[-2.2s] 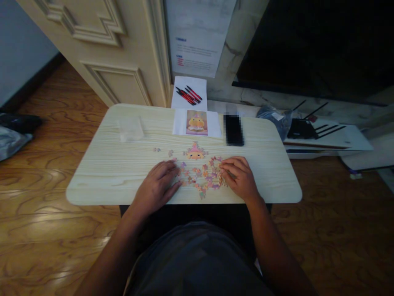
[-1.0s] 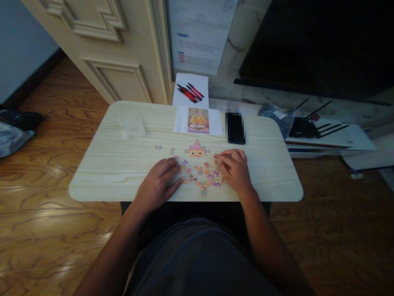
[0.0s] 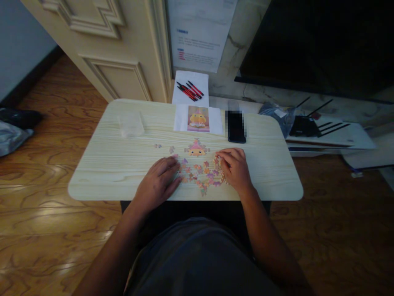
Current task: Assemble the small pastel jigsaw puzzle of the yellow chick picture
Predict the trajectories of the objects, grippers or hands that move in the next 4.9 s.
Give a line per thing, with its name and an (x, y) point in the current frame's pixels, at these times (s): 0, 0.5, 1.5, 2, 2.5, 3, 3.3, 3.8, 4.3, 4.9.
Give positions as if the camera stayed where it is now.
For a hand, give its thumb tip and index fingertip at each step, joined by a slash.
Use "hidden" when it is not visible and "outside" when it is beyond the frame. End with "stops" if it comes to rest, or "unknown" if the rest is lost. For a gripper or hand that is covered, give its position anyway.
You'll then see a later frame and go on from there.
left hand: (179, 178)/(184, 166) (178, 178)/(183, 166) (178, 178)/(183, 166) (178, 178)/(184, 166) (178, 177)/(183, 166) (174, 175)/(177, 163) (178, 178)/(180, 167) (179, 178)/(182, 165) (172, 166)/(178, 155) (170, 166)/(175, 158)
right hand: (223, 159)/(214, 155) (221, 158)/(215, 153) (218, 158)/(219, 159) (217, 156)/(217, 156) (217, 156)/(217, 157) (219, 156)/(219, 158) (215, 161)/(214, 163) stops

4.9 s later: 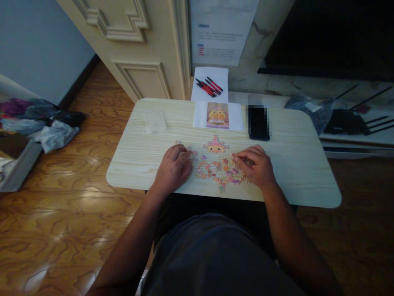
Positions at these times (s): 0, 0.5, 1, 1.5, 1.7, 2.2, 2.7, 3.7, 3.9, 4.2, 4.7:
left hand: (189, 162)/(194, 154) (191, 155)/(195, 155) (189, 157)/(193, 156) (188, 171)/(190, 165) (184, 171)/(186, 168) (184, 169)/(184, 169) (181, 173)/(180, 166) (176, 167)/(176, 165) (177, 167)/(176, 165) (193, 169)/(194, 168) (194, 178)/(195, 178)
right hand: (235, 157)/(234, 161) (235, 157)/(235, 161) (235, 157)/(235, 161) (236, 156)/(235, 159) (236, 156)/(235, 159) (236, 157)/(235, 160) (237, 156)/(236, 160) (236, 157)/(236, 161) (236, 157)/(235, 161) (236, 158)/(235, 161) (218, 181)/(220, 179)

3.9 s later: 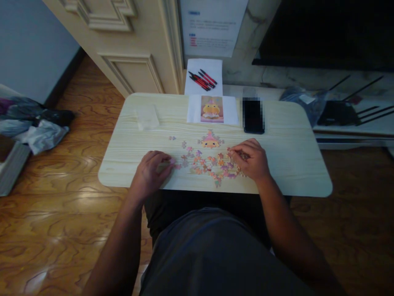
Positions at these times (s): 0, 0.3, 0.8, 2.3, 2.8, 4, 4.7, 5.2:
small pastel jigsaw piece: hidden hidden (214, 173) (217, 160) (220, 158) (218, 157) (219, 145) (217, 147)
left hand: (171, 164)/(171, 161) (188, 165)/(189, 164) (190, 174)/(191, 174) (196, 169)/(198, 170) (210, 164)/(211, 163) (215, 160)/(215, 161) (200, 133)/(201, 137) (202, 131)/(202, 133)
right hand: (231, 151)/(231, 155) (231, 152)/(230, 156) (214, 176)/(215, 174) (216, 164)/(213, 159) (223, 156)/(225, 157) (219, 162)/(221, 158) (219, 147)/(218, 146) (218, 149)/(217, 148)

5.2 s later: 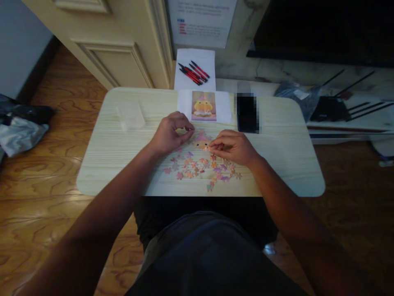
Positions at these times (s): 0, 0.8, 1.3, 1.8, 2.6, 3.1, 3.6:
small pastel jigsaw piece: (209, 148) (211, 150) (199, 149) (198, 149) (199, 153) stops
left hand: (192, 131)/(193, 133) (190, 132)/(191, 133) (195, 141)/(197, 140) (198, 144)/(203, 145) (196, 141)/(199, 142) stops
right hand: (210, 151)/(209, 149) (212, 152)/(213, 150) (203, 150)/(204, 150) (202, 150)/(200, 150) (201, 155)/(202, 155) stops

